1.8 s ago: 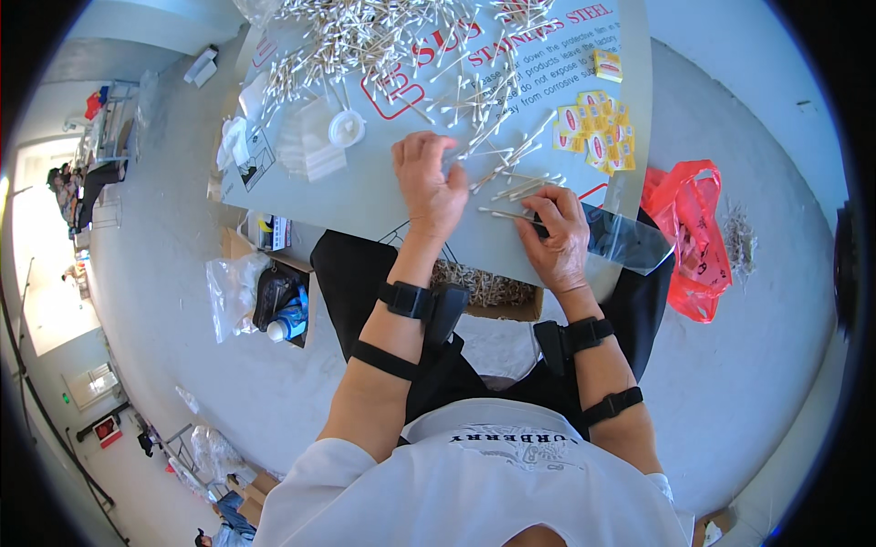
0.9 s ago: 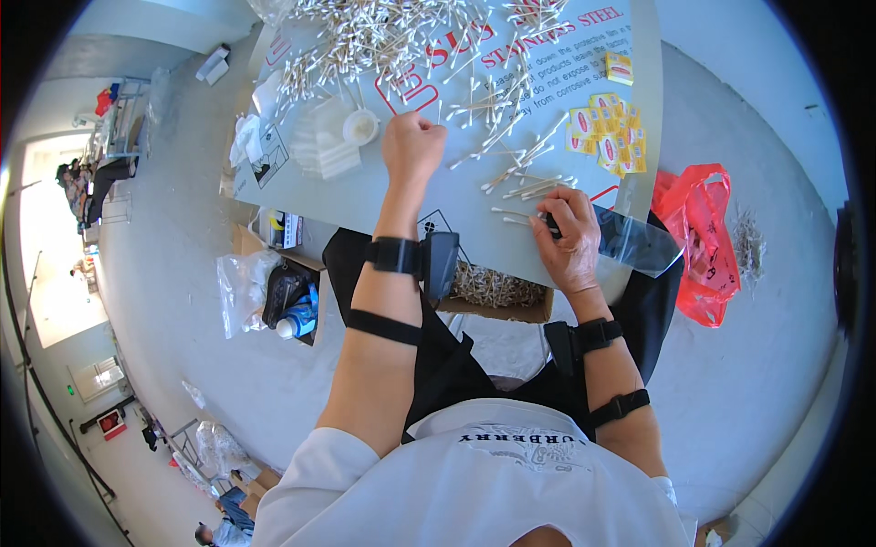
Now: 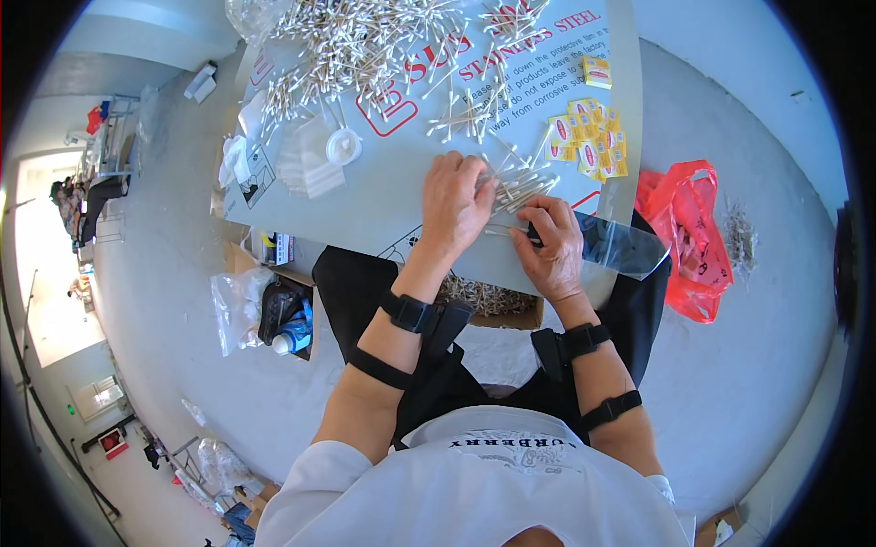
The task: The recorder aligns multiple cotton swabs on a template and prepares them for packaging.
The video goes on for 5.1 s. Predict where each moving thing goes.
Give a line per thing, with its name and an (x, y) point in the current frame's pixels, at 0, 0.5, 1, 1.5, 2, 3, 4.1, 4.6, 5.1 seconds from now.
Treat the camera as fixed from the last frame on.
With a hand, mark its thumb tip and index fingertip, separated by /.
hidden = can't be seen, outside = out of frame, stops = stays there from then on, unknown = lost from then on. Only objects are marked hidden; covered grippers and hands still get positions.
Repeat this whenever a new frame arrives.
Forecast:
left hand: (485, 178)/(479, 166) (464, 145)/(461, 135) (433, 116)/(433, 105) (444, 70)/(436, 77) (406, 151)/(404, 155) (478, 301)/(478, 295) (522, 58)/(523, 28) (468, 94)/(480, 83) (415, 102)/(414, 80)
right hand: (519, 235)/(526, 218) (519, 234)/(526, 219) (516, 233)/(523, 218) (517, 233)/(523, 220) (519, 232)/(526, 221) (513, 221)/(515, 207) (514, 224)/(519, 215) (515, 220)/(520, 213) (515, 216)/(521, 212)

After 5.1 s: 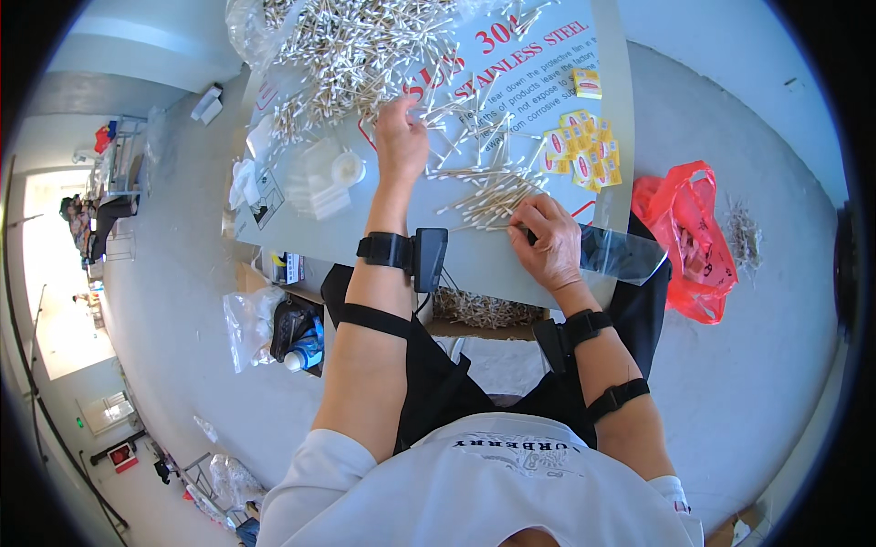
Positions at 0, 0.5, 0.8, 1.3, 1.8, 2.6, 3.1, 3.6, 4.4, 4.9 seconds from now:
left hand: (421, 123)/(419, 101) (427, 138)/(428, 121) (432, 128)/(432, 125) (471, 129)/(468, 130) (474, 286)/(477, 285) (468, 148)/(460, 143) (433, 108)/(432, 100) (446, 121)/(438, 123) (450, 188)/(454, 190) (475, 173)/(468, 159)

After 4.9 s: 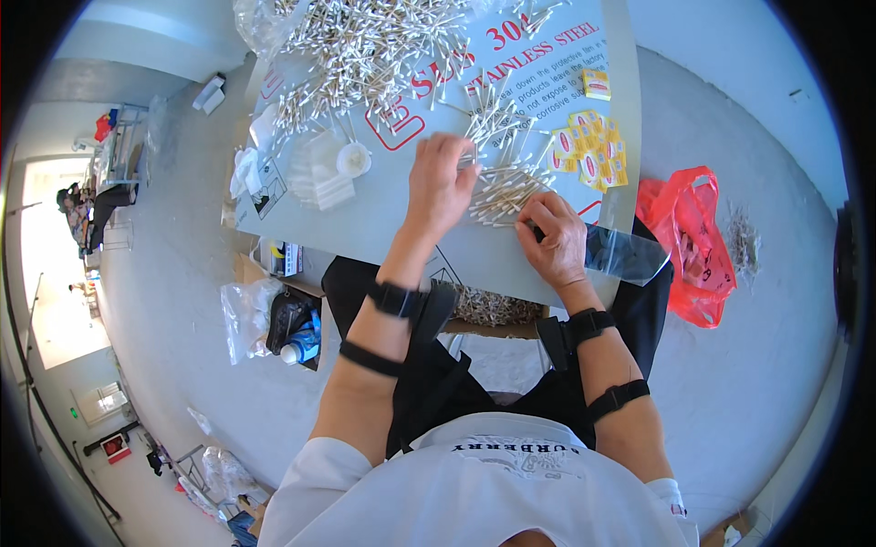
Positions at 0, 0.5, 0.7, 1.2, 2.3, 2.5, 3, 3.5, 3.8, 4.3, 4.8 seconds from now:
small loose heap of cotton swabs: (508, 178) (508, 178) (508, 178) (508, 178) (508, 178) (508, 178) (508, 178) (508, 178) (508, 178) (508, 178) (510, 150)
left hand: (480, 169)/(473, 154) (437, 111)/(429, 90) (427, 80)/(422, 62) (445, 88)/(446, 82) (424, 92)/(421, 78) (447, 111)/(447, 94) (446, 114)/(433, 95) (432, 111)/(430, 110) (414, 124)/(411, 118) (445, 112)/(446, 95) (500, 171)/(491, 136)

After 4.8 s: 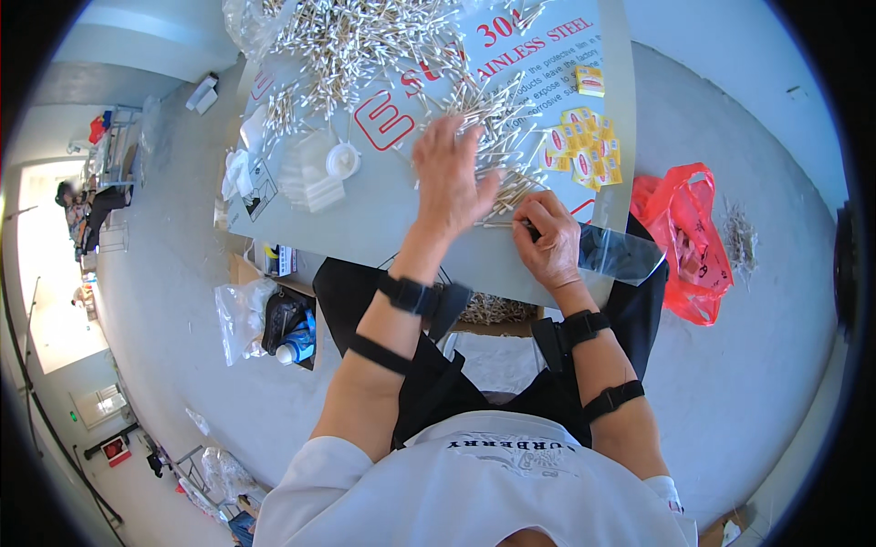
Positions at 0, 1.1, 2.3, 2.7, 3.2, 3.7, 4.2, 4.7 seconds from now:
small loose heap of cotton swabs: (497, 150) (467, 128) stops
left hand: (491, 169)/(481, 133) (491, 213)/(485, 175) (485, 189)/(484, 182) (466, 208)/(467, 203) (486, 208)/(486, 193) (482, 182)/(478, 180) (467, 187)/(462, 185) (490, 192)/(492, 182)
right hand: (521, 224)/(524, 220) (528, 221)/(532, 208) (534, 183)/(541, 184) (531, 219)/(537, 218) (520, 234)/(529, 216) (534, 217)/(541, 200) (523, 210)/(526, 199) (523, 228)/(531, 221)

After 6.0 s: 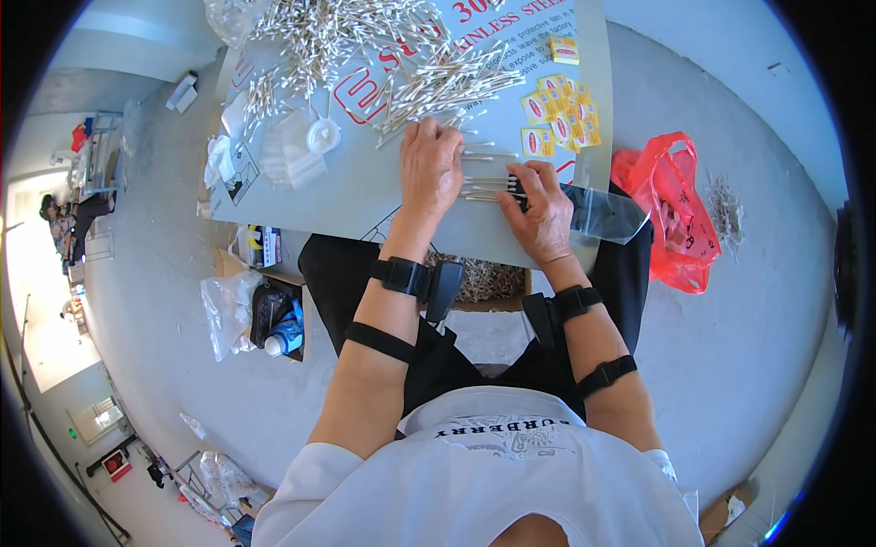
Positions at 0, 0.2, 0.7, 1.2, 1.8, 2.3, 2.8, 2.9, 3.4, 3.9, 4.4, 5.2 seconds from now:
aligned row of cotton swabs: (486, 189) (486, 189) (488, 191) (479, 190) (482, 194) (487, 192) (487, 192) (487, 192) (487, 192) (487, 192) (487, 192) (514, 197)
left hand: (455, 149)/(459, 145) (456, 151)/(459, 148) (469, 160)/(473, 157) (441, 161)/(436, 156) (464, 165)/(465, 161) (463, 164)/(462, 163) (472, 175)/(473, 173) (470, 171)/(472, 166) (456, 161)/(457, 140) (466, 156)/(469, 140) (469, 166)/(469, 153) (511, 210)/(500, 155)
right hand: (503, 195)/(515, 171) (496, 168)/(502, 154) (500, 181)/(501, 179) (499, 180)/(499, 177) (499, 185)/(503, 179) (471, 148)/(476, 138) (472, 113)/(474, 115) (478, 108)/(480, 109) (490, 161)/(494, 156) (500, 131)/(507, 131) (507, 122)/(504, 119) (529, 219)/(530, 166)

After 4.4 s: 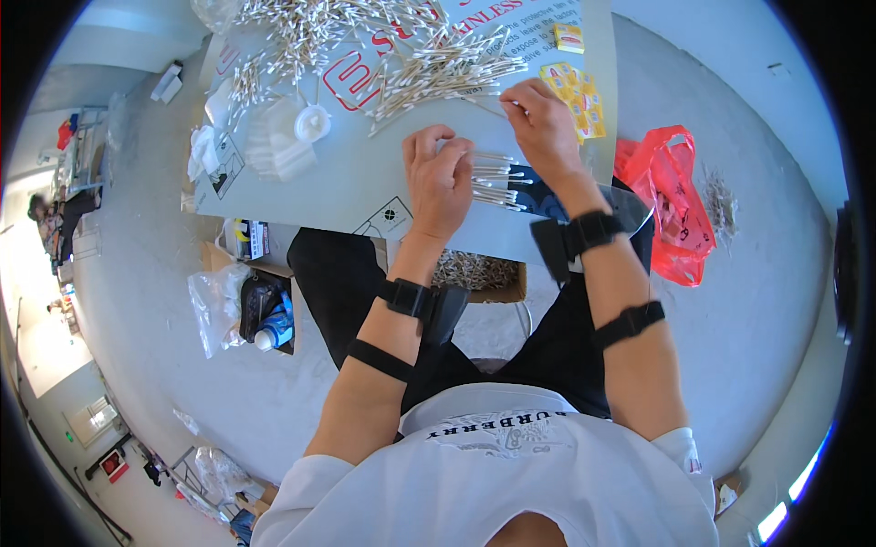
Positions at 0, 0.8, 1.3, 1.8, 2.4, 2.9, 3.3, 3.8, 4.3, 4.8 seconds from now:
dark glossy plastic template: (600, 204) (600, 204) (600, 204) (600, 204) (600, 204) (591, 201) (586, 201) (574, 197) stops
aligned row of cotton swabs: (495, 182) (518, 191) (514, 191) (513, 190) (526, 194) (541, 199) (536, 199) (538, 196) (543, 199) (564, 195)
left hand: (466, 155)/(467, 141) (510, 202)/(500, 144) (502, 231)/(470, 161) (515, 244)/(489, 178) (481, 150)/(474, 117) (534, 204)/(522, 145) (541, 235)/(529, 169) (541, 234)/(529, 170) (542, 228)/(528, 165) (573, 217)/(543, 158)
right hand: (508, 109)/(503, 106) (529, 212)/(532, 157) (521, 217)/(527, 166) (525, 210)/(528, 169) (553, 175)/(551, 149) (567, 202)/(570, 183) (553, 205)/(554, 200) (546, 204)/(555, 171) (580, 198)/(591, 187) (586, 196)/(591, 196)

